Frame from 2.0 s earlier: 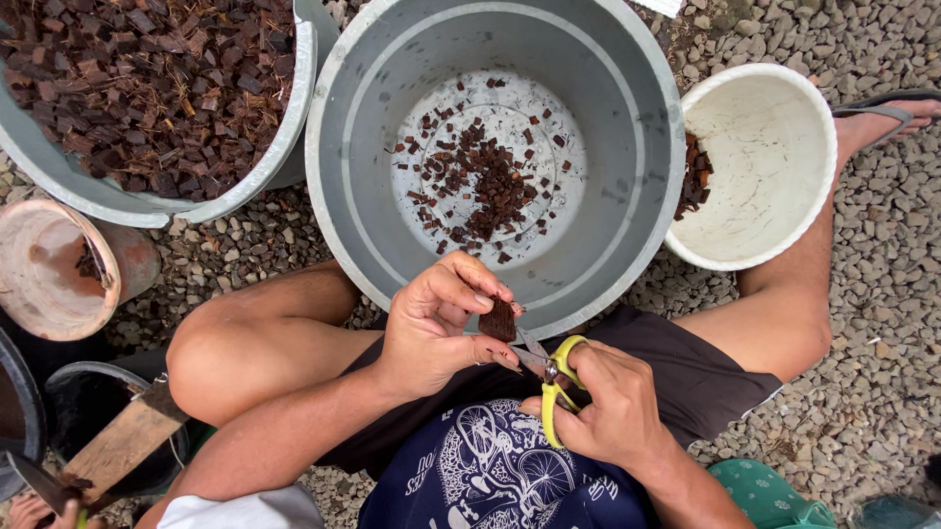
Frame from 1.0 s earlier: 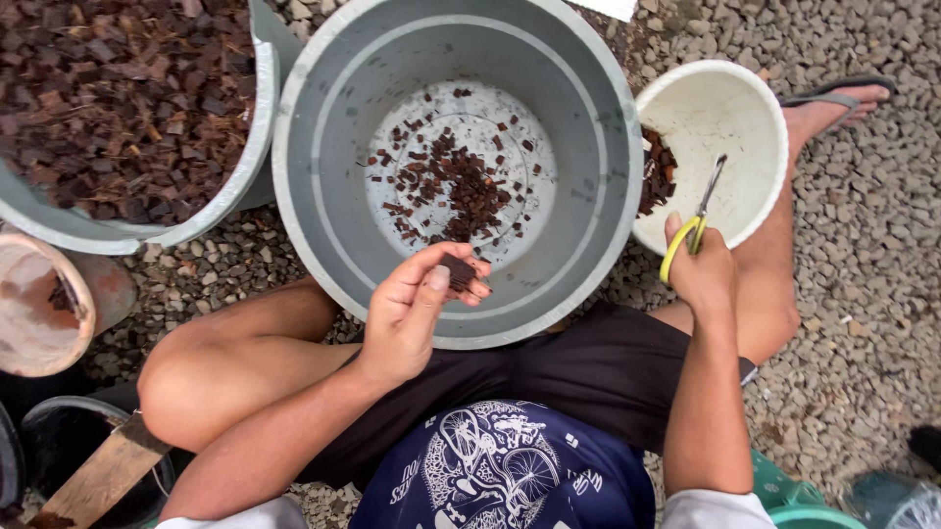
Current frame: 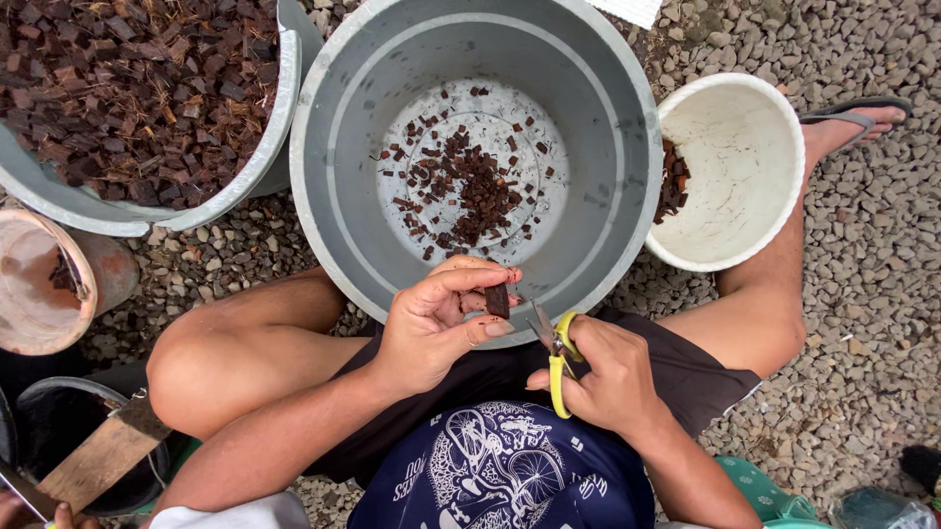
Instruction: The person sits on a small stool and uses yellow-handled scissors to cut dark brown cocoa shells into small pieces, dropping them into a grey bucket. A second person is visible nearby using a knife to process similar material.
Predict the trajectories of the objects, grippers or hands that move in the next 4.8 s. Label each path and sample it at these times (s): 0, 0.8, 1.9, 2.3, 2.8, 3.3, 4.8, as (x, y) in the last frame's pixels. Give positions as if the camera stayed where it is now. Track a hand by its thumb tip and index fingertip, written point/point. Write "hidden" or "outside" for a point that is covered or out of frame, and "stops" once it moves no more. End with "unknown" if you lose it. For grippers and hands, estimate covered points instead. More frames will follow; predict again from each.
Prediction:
yellow-handled scissors: (557, 351) (650, 267) (725, 273) (781, 299) (409, 260) (146, 296) (553, 376)
dark brown shell piece: (497, 300) hidden hidden hidden hidden (524, 204) (489, 351)
left hand: (497, 327)/(500, 279) (511, 226)/(504, 222) (531, 231)/(529, 225) (692, 196)/(674, 167) (548, 177)/(553, 173) (509, 172)/(537, 161) (501, 391)/(482, 336)
right hand: (528, 380)/(562, 342) (628, 272)/(653, 265) (695, 276)/(710, 272) (742, 295)/(756, 300) (391, 296)/(410, 239) (175, 326)/(191, 285) (522, 405)/(573, 357)

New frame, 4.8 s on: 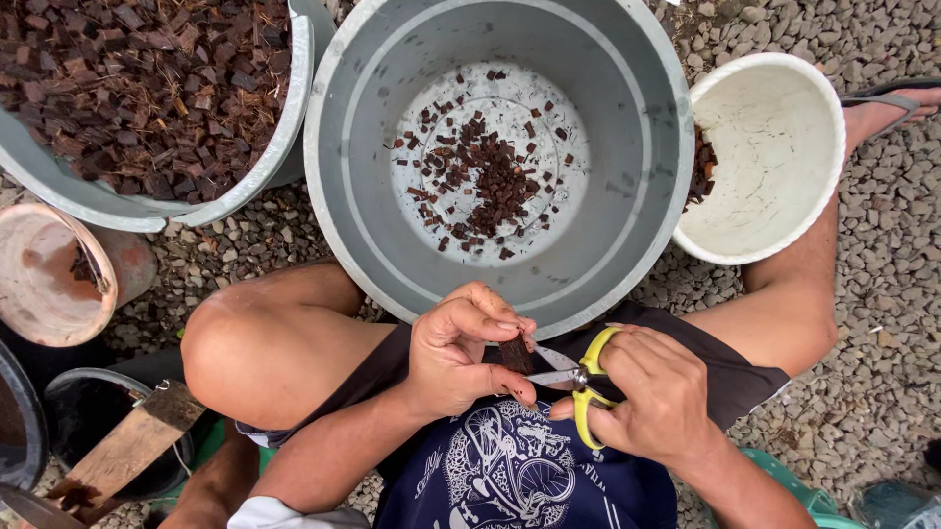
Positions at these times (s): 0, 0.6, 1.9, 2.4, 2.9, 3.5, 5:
yellow-handled scissors: (579, 379) (566, 375) (697, 304) (581, 376) (588, 367) (799, 249) (572, 386)
dark brown shell piece: (513, 354) (501, 335) (512, 330) (513, 331) (516, 330) (509, 288) (501, 286)
left hand: (526, 394)/(506, 339) (518, 375)/(497, 327) (527, 361)/(512, 316) (525, 363)/(509, 312) (527, 358)/(508, 315) (490, 299)/(508, 256) (500, 301)/(506, 257)
right hand: (547, 408)/(600, 360) (539, 394)/(587, 371) (653, 300)/(685, 329) (555, 401)/(602, 369) (557, 380)/(610, 375) (756, 245)/(773, 275) (557, 419)/(568, 399)

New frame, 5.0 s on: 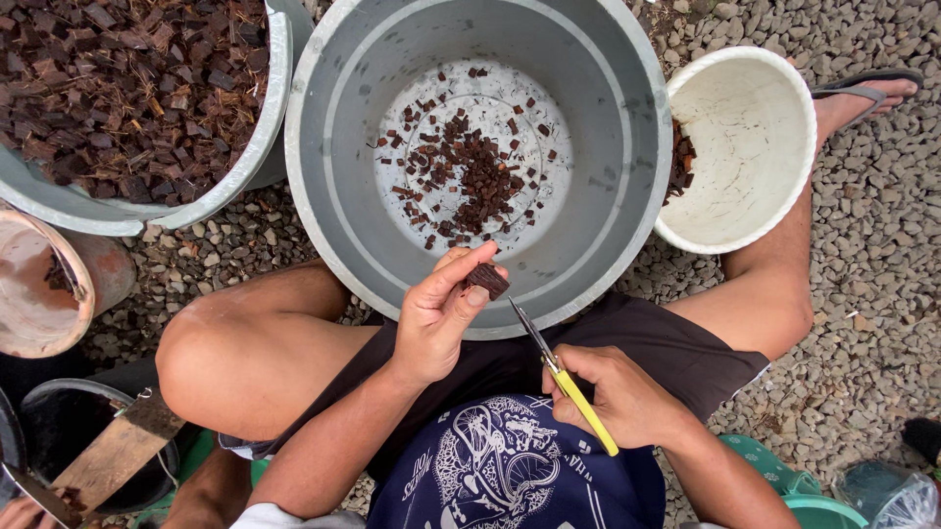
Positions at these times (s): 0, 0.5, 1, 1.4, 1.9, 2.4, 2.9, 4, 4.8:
yellow-handled scissors: (560, 376) (546, 389) (546, 394) (537, 366) (521, 336) (507, 332) (535, 350) stops
dark brown shell piece: (487, 279) (499, 314) (502, 319) (504, 296) (490, 281) (468, 253) (475, 250) (491, 286) (478, 266)
left hand: (486, 294)/(491, 250) (497, 332)/(513, 303) (502, 347)/(518, 315) (508, 313)/(523, 289) (499, 291)/(513, 272) (459, 248)/(472, 225) (465, 258)/(468, 230) (489, 300)/(500, 266) (480, 278)/(477, 258)
right hand: (546, 409)/(556, 389) (544, 427)/(543, 408) (533, 426)/(548, 422) (513, 387)/(524, 399) (500, 351)/(509, 369) (493, 348)/(512, 366) (522, 377)/(527, 371) (522, 382)/(536, 389) (517, 375)/(520, 378)

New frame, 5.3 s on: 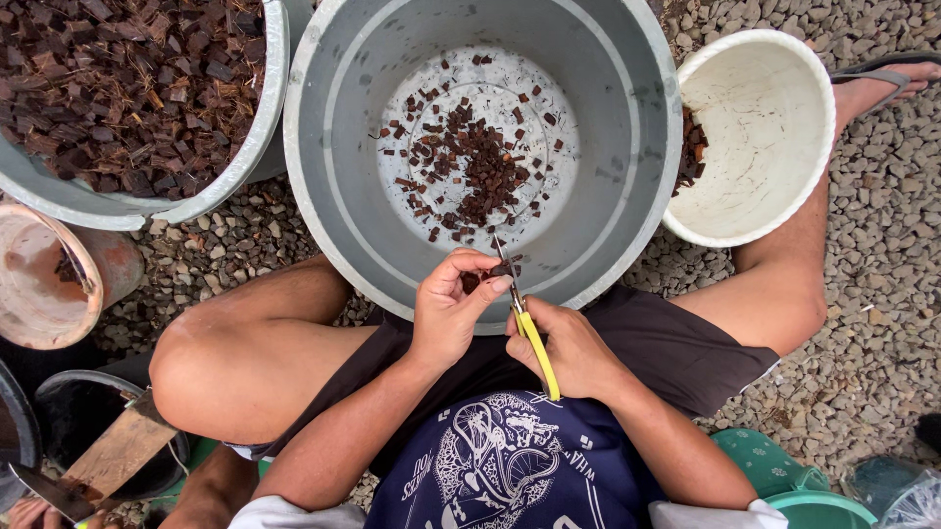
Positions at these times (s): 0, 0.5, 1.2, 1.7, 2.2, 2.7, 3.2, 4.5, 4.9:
yellow-handled scissors: (523, 316) (527, 314) (524, 299) (520, 303) (538, 282) (534, 321) (538, 355) (546, 278) (561, 272)
dark brown shell piece: (497, 272) (500, 274) (491, 250) (504, 262) (478, 248) (486, 247) (496, 276) hidden hidden
left hand: (501, 283)/(496, 268) (490, 278)/(497, 264) (480, 260)/(479, 255) (495, 271)/(494, 269) (472, 255)/(474, 229) (489, 265)/(486, 234) (491, 292)/(501, 263) (522, 217)/(493, 170) (280, 77)/(264, 37)
right hand: (503, 342)/(516, 330) (513, 341)/(514, 329) (510, 322)/(517, 310) (506, 315)/(520, 329) (526, 284)/(523, 311) (525, 340)/(528, 350) (538, 389)/(538, 387) (542, 252)/(527, 293) (542, 242)/(535, 283)

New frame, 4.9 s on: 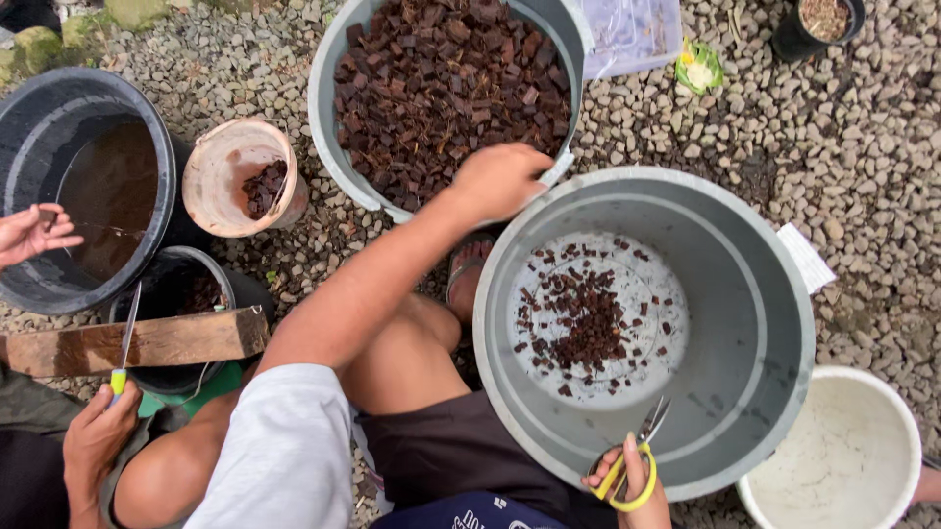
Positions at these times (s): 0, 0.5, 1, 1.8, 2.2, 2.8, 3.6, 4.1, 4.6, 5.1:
yellow-handled scissors: (634, 457) (643, 424) (632, 411) (621, 414) (626, 425) (622, 468) (637, 496) (628, 486) stops
dark brown shell piece: hidden hidden hidden hidden (498, 109) (637, 422) (622, 415) (619, 422) (601, 425) (603, 410)
left hand: (550, 197)/(556, 170) (444, 173)/(462, 157) (461, 176)/(455, 160) (490, 126)/(492, 104) (514, 113)/(515, 93) (624, 431)/(641, 415) (614, 433)/(632, 402) (612, 428)/(630, 413) (602, 446)/(616, 426) (609, 429)/(625, 415)
right hand: (631, 421)/(603, 450) (629, 394)/(609, 421) (614, 386)/(599, 415) (605, 393)/(592, 421) (608, 400)/(594, 429) (609, 456)/(590, 468) (609, 492)/(605, 498) (599, 484)/(597, 492) stops

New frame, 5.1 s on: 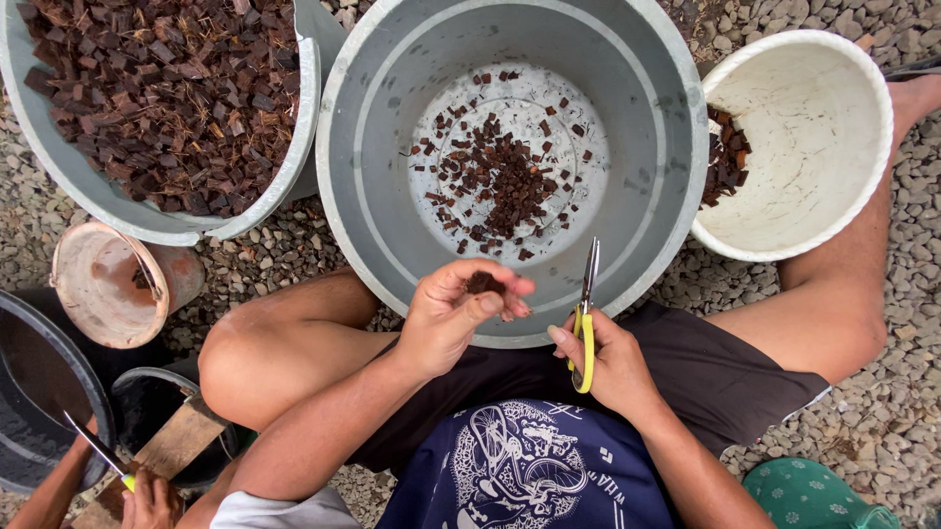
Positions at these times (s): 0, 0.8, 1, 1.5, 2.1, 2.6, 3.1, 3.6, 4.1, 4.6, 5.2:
yellow-handled scissors: (584, 316) (569, 359) (565, 359) (556, 359) (573, 320) (762, 248) (795, 258) (896, 353) (577, 364) (561, 362) (672, 281)
dark brown shell piece: (484, 285) (507, 307) (507, 313) (503, 303) (512, 281) (500, 256) (492, 249) (516, 272) (500, 316) (505, 315) (500, 285)
left hand: (497, 299)/(510, 274) (499, 338)/(497, 296) (504, 351)/(496, 305) (502, 331)/(492, 299) (509, 302)/(503, 278) (489, 260)/(505, 235) (480, 251)/(498, 229) (495, 267)/(522, 256) (497, 350)/(503, 301) (514, 346)/(503, 300) (504, 305)/(508, 273)
right hand: (554, 333)/(565, 338) (542, 378)/(593, 353) (540, 377)/(586, 353) (529, 389)/(563, 357) (553, 332)/(564, 349) (720, 243)/(707, 262) (881, 236)/(765, 229) outside/(800, 359) (545, 384)/(588, 357) (530, 388)/(570, 357) (640, 287)/(635, 303)

